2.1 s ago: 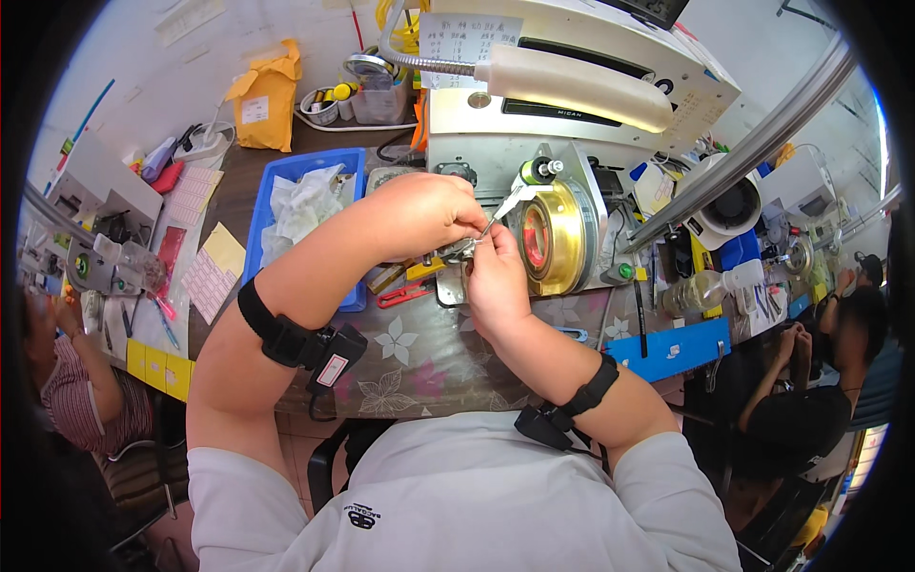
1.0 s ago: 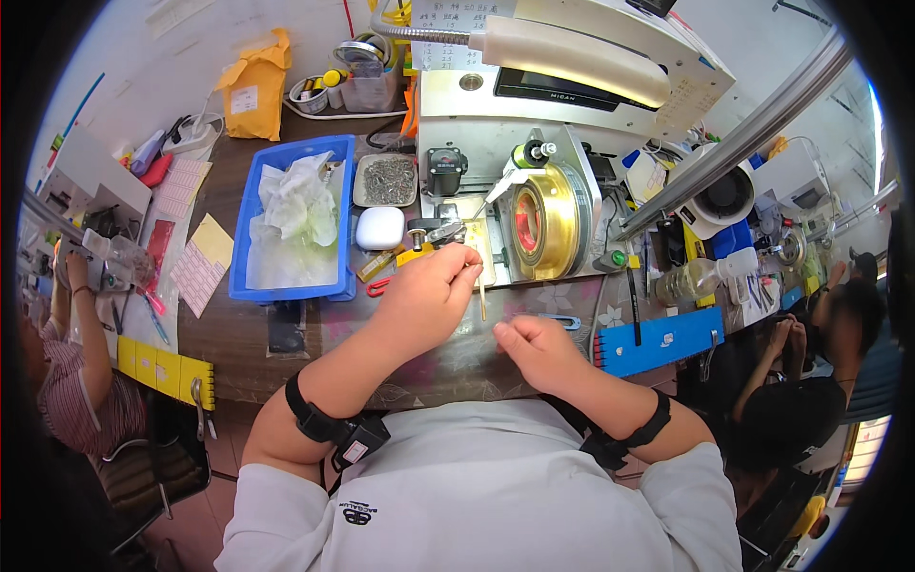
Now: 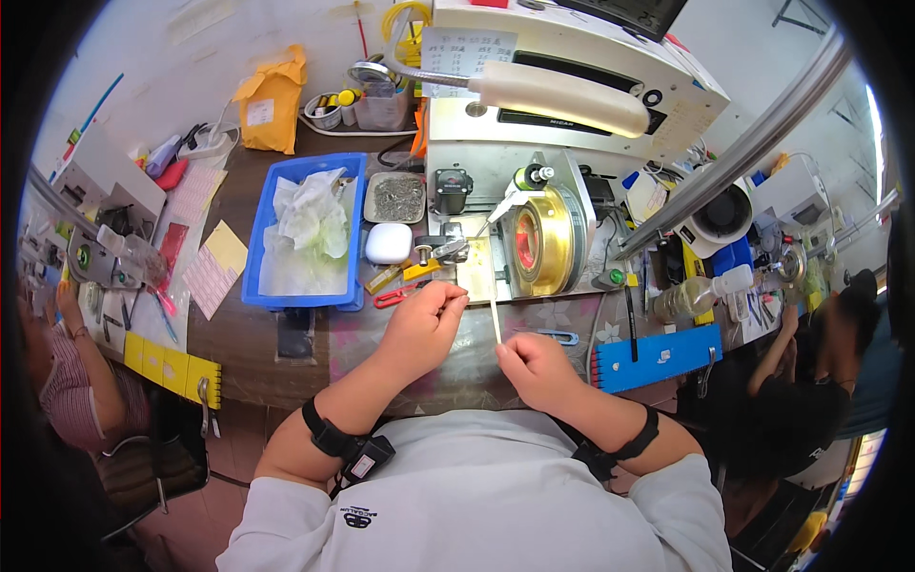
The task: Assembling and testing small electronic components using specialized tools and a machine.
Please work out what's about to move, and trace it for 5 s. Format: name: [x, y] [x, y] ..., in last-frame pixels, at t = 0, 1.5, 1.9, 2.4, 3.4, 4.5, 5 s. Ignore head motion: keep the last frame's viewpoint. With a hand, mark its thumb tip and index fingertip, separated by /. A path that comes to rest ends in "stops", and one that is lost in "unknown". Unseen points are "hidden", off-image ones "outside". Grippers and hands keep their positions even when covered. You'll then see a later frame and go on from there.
left hand: [463, 301]/[459, 296] [408, 255]/[406, 252] [447, 337]/[444, 330] [442, 341]/[438, 343] [430, 327]/[426, 326] [436, 332]/[434, 328] [435, 332]/[433, 330]
right hand: [497, 353]/[506, 365] [567, 352]/[560, 361] [567, 348]/[568, 349] [570, 337]/[580, 334] [558, 339]/[561, 330] stops

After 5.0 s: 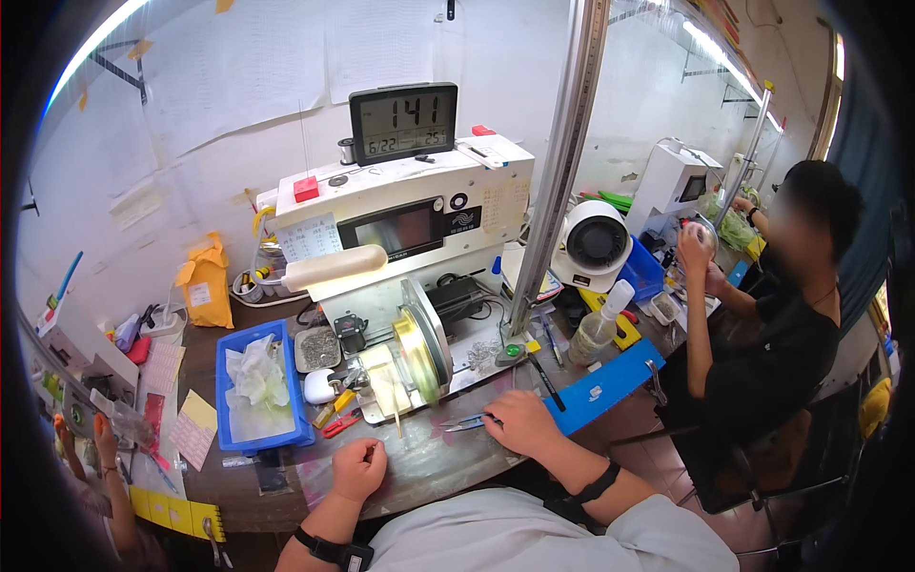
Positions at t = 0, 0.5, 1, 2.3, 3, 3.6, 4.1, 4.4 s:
blue thread snips: [466, 423] [466, 423] [466, 423] [466, 423] [466, 423] [469, 432] [473, 437] [430, 447]
tiny thread-wrapped metal component: hidden hidden [367, 368] hidden hidden [345, 385] [346, 387] [364, 357]
left hand: [381, 446]/[379, 446] [379, 446]/[377, 447] [380, 446]/[379, 446] [383, 446]/[382, 446] [376, 445]/[373, 449] [341, 392]/[344, 378] [338, 395]/[339, 394] [347, 363]/[349, 357]
right hand: [488, 420]/[490, 412] [487, 420]/[488, 413] [486, 421]/[488, 412] [490, 419]/[492, 412] [491, 425]/[490, 415] [494, 437]/[486, 429] [484, 450]/[483, 446] [450, 454]/[438, 452]

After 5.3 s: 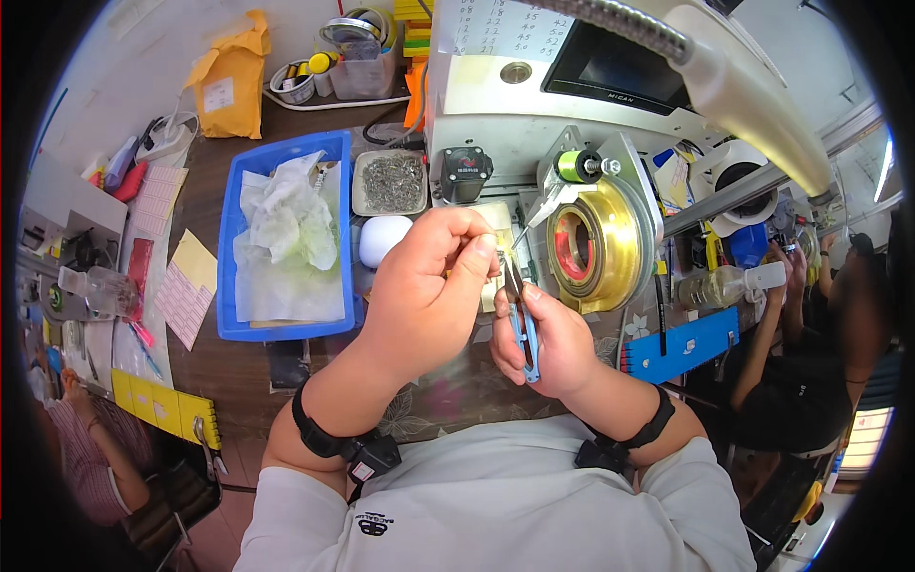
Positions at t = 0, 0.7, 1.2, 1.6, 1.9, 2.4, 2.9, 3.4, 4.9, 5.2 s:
blue thread snips: [523, 326] [524, 324] [522, 354] [563, 352] [557, 354] [583, 349] stops
metal clamp with yellow lever: [434, 278] [434, 278] [434, 278] [434, 278] [433, 277] [431, 275] [448, 261] [423, 275] hidden [419, 277]
left hand: [482, 243]/[484, 237] [491, 257]/[494, 250] [495, 278]/[497, 269] [558, 348]/[566, 331] [439, 291]/[446, 270] [407, 299]/[393, 284] [430, 289]/[426, 276] [458, 314]/[459, 295] [532, 326]/[535, 323] [546, 320]/[539, 315]
right hand: [526, 285]/[497, 314] [528, 283]/[498, 312] [518, 312]/[492, 346] [561, 366]/[564, 339] [551, 365]/[551, 341] [485, 329]/[481, 322] [503, 244]/[494, 243] [505, 239]/[500, 240] [574, 347]/[558, 352] [794, 272]/[797, 278]

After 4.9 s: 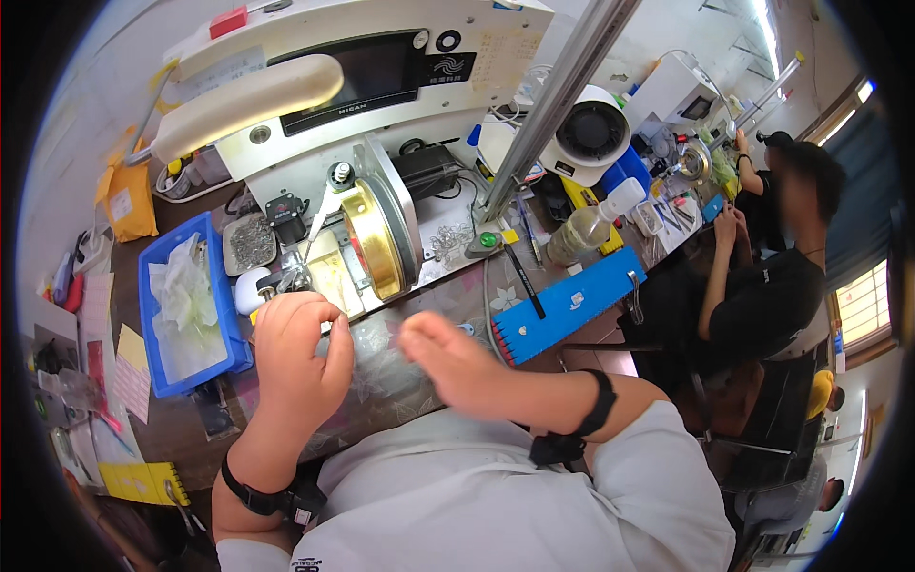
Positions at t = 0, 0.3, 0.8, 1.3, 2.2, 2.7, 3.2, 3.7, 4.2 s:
small white glue bottle with nozzle: [622, 199] [622, 199] [646, 203] [510, 287] [492, 325] [486, 324] [475, 324] [559, 284] [628, 197]
left hand: [339, 324]/[336, 321] [352, 316]/[344, 314] [363, 320]/[353, 315] [356, 325]/[350, 321] [359, 327]/[355, 323] [359, 330]/[353, 323] [361, 333]/[355, 327] [349, 336]/[344, 329] [346, 330]/[341, 325]
right hand: [403, 335]/[397, 344] [661, 181]/[671, 187] [633, 197]/[626, 179] [484, 303]/[469, 260] [465, 345]/[454, 299] [468, 338]/[456, 297] [463, 344]/[447, 292] [554, 296]/[547, 267] [618, 192]/[624, 193]

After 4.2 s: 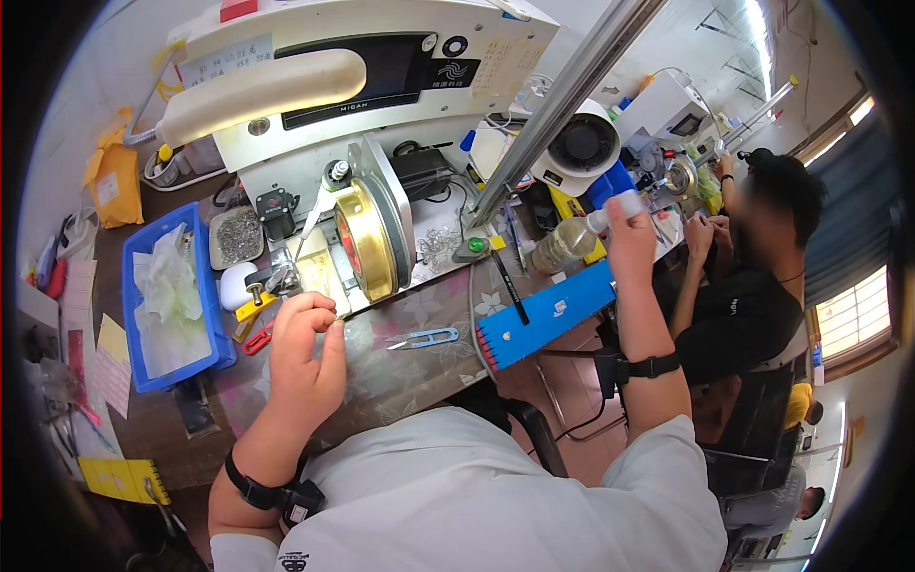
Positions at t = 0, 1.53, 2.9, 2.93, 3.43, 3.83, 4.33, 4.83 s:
black pen-shaped tool: [510, 289] [547, 289] [403, 298] [402, 299] [393, 284] [500, 320] [504, 292] [504, 292]
tiny thread-wrapped metal component: [343, 317] [341, 298] [351, 311] [350, 312] [353, 309] [352, 313] [352, 314] [364, 311]
left hand: [336, 328]/[333, 322] [338, 311]/[333, 304] [349, 330]/[342, 320] [349, 330]/[341, 321] [349, 331]/[347, 320] [348, 330]/[344, 322] [349, 332]/[346, 324] [355, 329]/[353, 323]
right hand: [609, 205]/[614, 207] [544, 287]/[530, 286] [375, 313]/[375, 295] [375, 312]/[374, 295] [360, 311]/[362, 295] [485, 324]/[488, 309] [524, 288]/[509, 272] [442, 240]/[433, 220]

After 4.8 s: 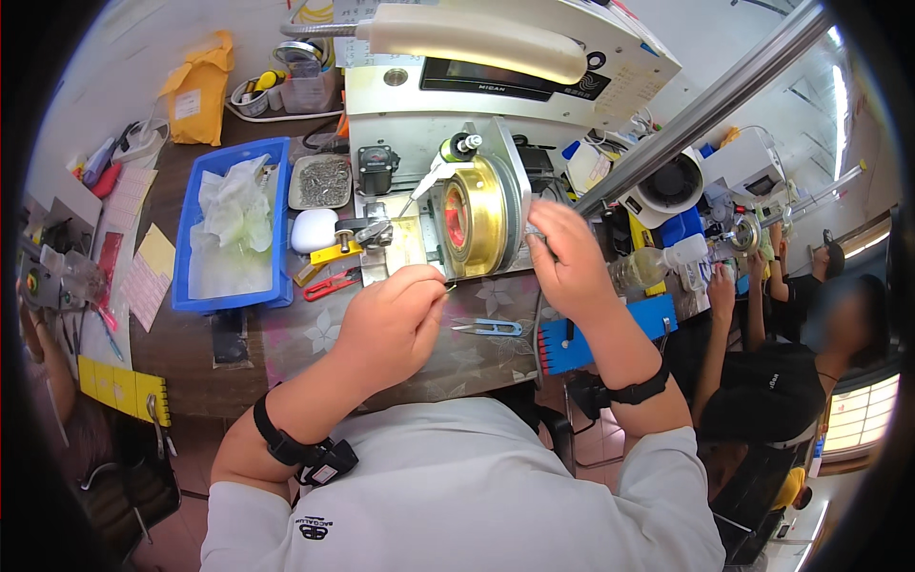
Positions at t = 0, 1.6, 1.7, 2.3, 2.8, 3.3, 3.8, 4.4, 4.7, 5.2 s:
tiny thread-wrapped metal component: [450, 286] hidden hidden hidden [461, 327] [478, 338] hidden hidden hidden hidden
left hand: [436, 302]/[436, 295] [444, 257]/[453, 235] [444, 256]/[452, 234] [438, 259]/[457, 236] [444, 332]/[448, 322] [459, 353]/[466, 337] [457, 345]/[468, 338] [465, 366]/[475, 362] [482, 352]/[488, 344] [482, 406]/[492, 400]
right hand: [537, 238]/[534, 217] [527, 282]/[531, 277] [524, 282]/[527, 276] [539, 275]/[536, 274] [478, 352]/[481, 346] [484, 349]/[490, 344] [490, 355]/[504, 327] [586, 218]/[581, 227] [547, 289]/[544, 289] [587, 378]/[582, 356]

